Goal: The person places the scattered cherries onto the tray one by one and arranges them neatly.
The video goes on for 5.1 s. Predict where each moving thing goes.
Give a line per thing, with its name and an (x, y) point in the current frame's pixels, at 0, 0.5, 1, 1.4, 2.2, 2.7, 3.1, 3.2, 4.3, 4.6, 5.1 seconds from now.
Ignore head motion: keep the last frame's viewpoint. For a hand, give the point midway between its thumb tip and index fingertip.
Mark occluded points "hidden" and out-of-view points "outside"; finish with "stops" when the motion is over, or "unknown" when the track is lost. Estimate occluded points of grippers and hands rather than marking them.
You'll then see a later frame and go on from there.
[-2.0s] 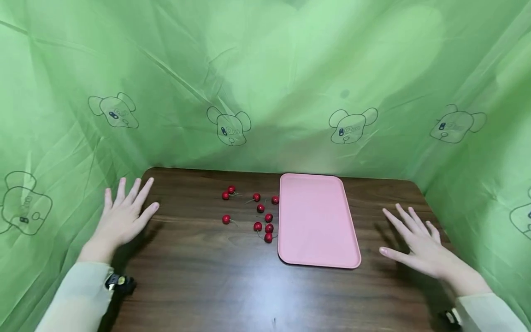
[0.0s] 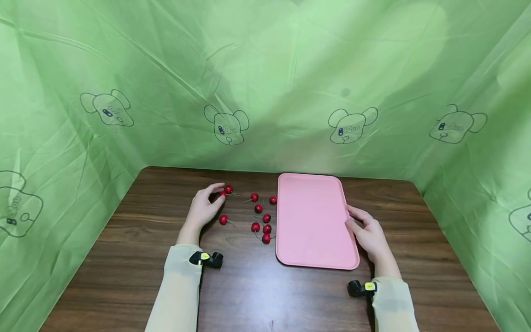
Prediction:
red cherry: (222, 194) (224, 197) (223, 197) (227, 197) (227, 197) (227, 198) (227, 198) (227, 198) (245, 194) (270, 190) (312, 191)
left hand: (222, 190) (221, 194) (221, 195) (224, 196) (224, 199) (225, 199) (224, 200) (224, 200) (245, 197) (271, 192) (313, 192)

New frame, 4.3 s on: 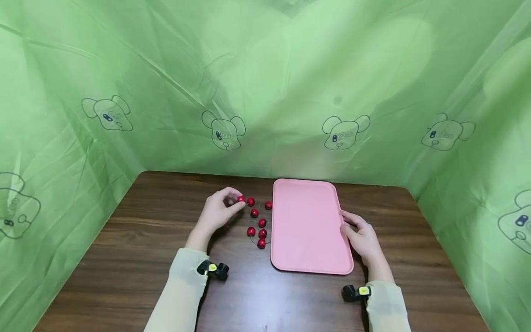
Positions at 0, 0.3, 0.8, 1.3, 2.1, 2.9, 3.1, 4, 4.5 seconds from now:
red cherry: (241, 198) (266, 194) (307, 195) (322, 205) (330, 210) stops
left hand: (241, 201) (267, 196) (308, 197) (323, 206) (332, 211) (335, 200) (320, 195) (224, 182) (214, 183)

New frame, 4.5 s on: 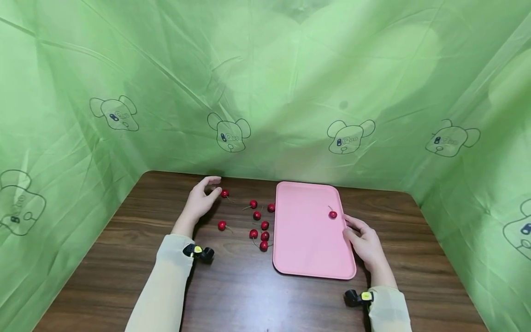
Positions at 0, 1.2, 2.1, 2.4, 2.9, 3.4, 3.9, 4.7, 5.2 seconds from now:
red cherry: (225, 194) (226, 193) (225, 198) (227, 200) (230, 202) (230, 203) stops
left hand: (217, 184) (221, 191) (223, 194) (225, 197) (228, 202) (229, 204) (229, 203) (231, 205) (231, 207)

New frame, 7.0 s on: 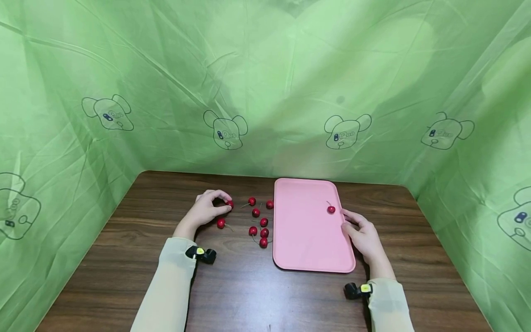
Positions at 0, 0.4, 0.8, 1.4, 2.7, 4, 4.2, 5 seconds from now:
red cherry: (230, 204) (229, 200) (234, 193) (267, 191) (313, 204) (318, 207) stops
left hand: (228, 205) (227, 201) (234, 195) (267, 193) (315, 203) (321, 208) (320, 207) (284, 186)

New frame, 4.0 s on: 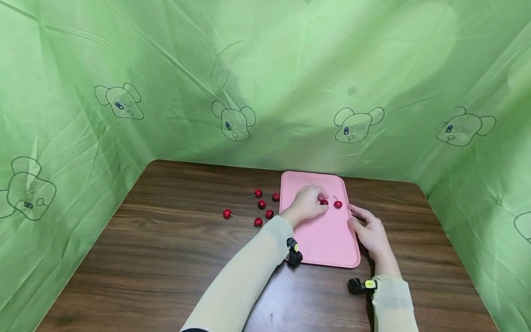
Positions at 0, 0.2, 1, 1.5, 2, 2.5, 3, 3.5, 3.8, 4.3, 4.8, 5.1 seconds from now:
left hand: (327, 203) (327, 202) (291, 180) (250, 179) (232, 192) (227, 202) (228, 209) (227, 213) stops

